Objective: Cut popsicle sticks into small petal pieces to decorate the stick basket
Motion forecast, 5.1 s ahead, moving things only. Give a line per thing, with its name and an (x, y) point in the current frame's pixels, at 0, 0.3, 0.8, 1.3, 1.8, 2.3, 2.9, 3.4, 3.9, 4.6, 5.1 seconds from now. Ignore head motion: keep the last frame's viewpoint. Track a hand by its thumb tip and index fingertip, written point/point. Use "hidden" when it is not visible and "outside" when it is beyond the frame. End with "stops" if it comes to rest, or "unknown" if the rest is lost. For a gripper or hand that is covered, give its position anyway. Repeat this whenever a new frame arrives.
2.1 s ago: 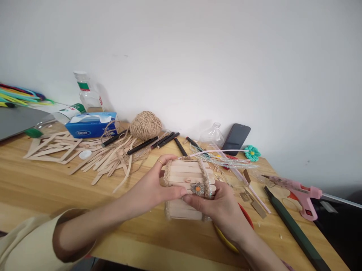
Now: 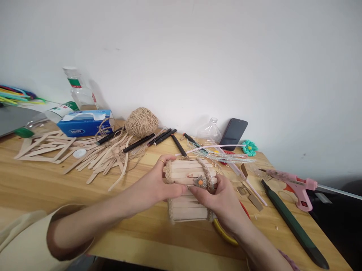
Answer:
popsicle stick basket: (191, 190) (191, 191) (190, 190) (190, 190) (190, 190) (189, 189) (181, 169) (181, 182) (180, 193) (158, 227) (142, 214)
left hand: (189, 186)/(178, 160) (190, 184)/(178, 162) (192, 183)/(178, 164) (190, 181)/(176, 164) (189, 181)/(176, 163) (189, 180)/(175, 163) (181, 166)/(162, 156) (179, 178)/(161, 166) (178, 189)/(158, 173) (156, 222)/(137, 192) (148, 226)/(115, 188)
right hand: (185, 188)/(181, 173) (195, 191)/(193, 181) (194, 194)/(188, 184) (191, 188)/(187, 179) (192, 187)/(191, 182) (192, 188)/(190, 184) (209, 178)/(203, 176) (196, 185)/(188, 185) (193, 196)/(187, 198) (177, 234)/(171, 244) (170, 238)/(168, 253)

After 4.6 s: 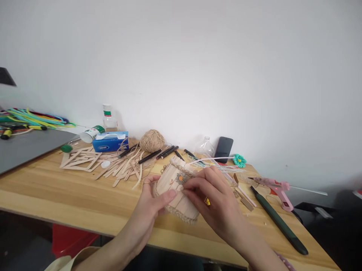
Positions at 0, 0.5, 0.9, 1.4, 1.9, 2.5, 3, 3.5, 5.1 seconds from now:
popsicle stick basket: (178, 189) (169, 183) (171, 187) (183, 195) (193, 199) (194, 204) (198, 202) (189, 187) (169, 159)
left hand: (177, 185)/(161, 179) (172, 189)/(149, 176) (169, 189)/(152, 179) (169, 187)/(161, 182) (178, 192)/(169, 180) (186, 198)/(177, 177) (184, 193)/(178, 176) (182, 198)/(174, 164) (158, 170)/(160, 149)
right hand: (188, 187)/(185, 193) (185, 188)/(184, 197) (197, 179)/(195, 189) (219, 181)/(221, 174) (205, 188)/(211, 167) (205, 199)/(213, 172) (207, 195)/(215, 170) (203, 178)/(205, 160) (175, 161)/(177, 149)

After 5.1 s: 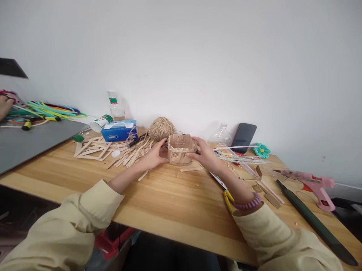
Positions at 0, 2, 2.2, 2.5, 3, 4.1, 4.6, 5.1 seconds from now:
red and yellow scissors: (225, 191) (249, 199) (293, 208) (283, 203) (263, 196) (264, 203) (264, 204) (265, 210)
small popsicle stick piece: hidden hidden hidden (223, 176) (231, 196) (225, 199) (228, 208) (232, 214)
left hand: (170, 160)/(171, 138) (210, 169)/(210, 162) (212, 167)/(210, 165) (225, 176)/(222, 179) (223, 195)/(224, 191) (221, 201)/(220, 200) (222, 207)/(224, 202) (218, 209)/(226, 205)
right hand: (188, 152)/(190, 138) (245, 207)/(249, 200) (259, 208)/(265, 203) (252, 203)/(258, 195) (234, 199)/(244, 193) (244, 204)/(244, 193) (231, 205)/(239, 185) (237, 213)/(241, 194)

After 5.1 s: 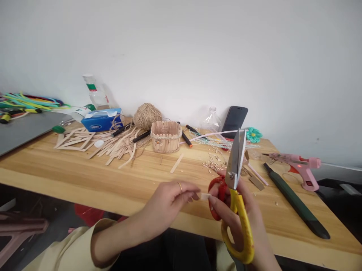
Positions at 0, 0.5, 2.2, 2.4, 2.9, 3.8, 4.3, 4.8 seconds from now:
red and yellow scissors: (232, 190) (235, 211) (303, 227) (281, 191) (240, 152) (246, 152) (245, 154) (246, 155)
small popsicle stick piece: (205, 196) (214, 217) (230, 170) (232, 163) (223, 158) (227, 160) stops
left hand: (192, 192)/(201, 188) (219, 222)/(215, 219) (227, 168)/(230, 170) (233, 166)/(234, 161) (224, 163)/(223, 157) (216, 157)/(214, 165) (228, 164)/(227, 161) (227, 164)/(227, 160)
right hand: (208, 194)/(216, 176) (215, 213)/(222, 195) (267, 214)/(271, 212) (257, 190)/(260, 190) (224, 157)/(229, 155) (228, 158)/(230, 155) (227, 162)/(230, 157) (228, 162)/(231, 158)

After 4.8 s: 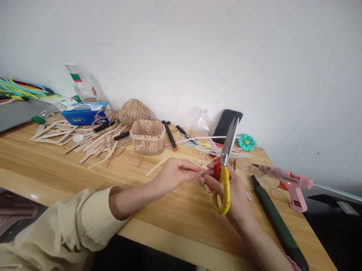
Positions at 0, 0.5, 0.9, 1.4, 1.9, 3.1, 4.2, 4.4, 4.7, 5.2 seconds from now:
red and yellow scissors: (223, 167) (213, 173) (207, 180) (207, 181) (207, 181) (211, 176) (206, 178) stops
small popsicle stick piece: (201, 174) (193, 152) (191, 150) (191, 153) (192, 153) (190, 147) (191, 150) (191, 149) (191, 151) (191, 153)
left hand: (203, 175)/(203, 170) (194, 153)/(191, 151) (192, 151)/(189, 151) (193, 154)/(189, 154) (193, 154)/(189, 155) (191, 147)/(190, 146) (192, 151)/(188, 151) (191, 151)/(188, 151) (193, 153)/(189, 152) (193, 154)/(189, 155)
right hand: (202, 173)/(208, 168) (201, 179)/(201, 180) (199, 188)/(196, 187) (191, 190)/(200, 193) (193, 185)/(206, 194) (206, 181)/(199, 188) (200, 184)/(198, 190) (199, 184)/(198, 190) (198, 184)/(198, 191) (196, 186)/(198, 192)

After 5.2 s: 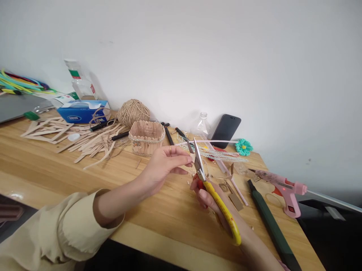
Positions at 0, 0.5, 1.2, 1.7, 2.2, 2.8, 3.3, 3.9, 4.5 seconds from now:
left hand: (194, 158)/(190, 159) (190, 153)/(186, 153) (190, 153)/(186, 153) (189, 152)/(187, 154) (191, 154)/(188, 152) (193, 156)/(189, 153) (194, 156)/(188, 155) (195, 157)/(191, 154) (195, 160)/(189, 158)
right hand: (197, 190)/(197, 197) (196, 190)/(195, 197) (195, 189)/(197, 196) (194, 188)/(198, 196) (197, 186)/(196, 192) (197, 190)/(196, 195) (196, 191)/(193, 191) (198, 191)/(194, 192) (196, 190)/(197, 196)

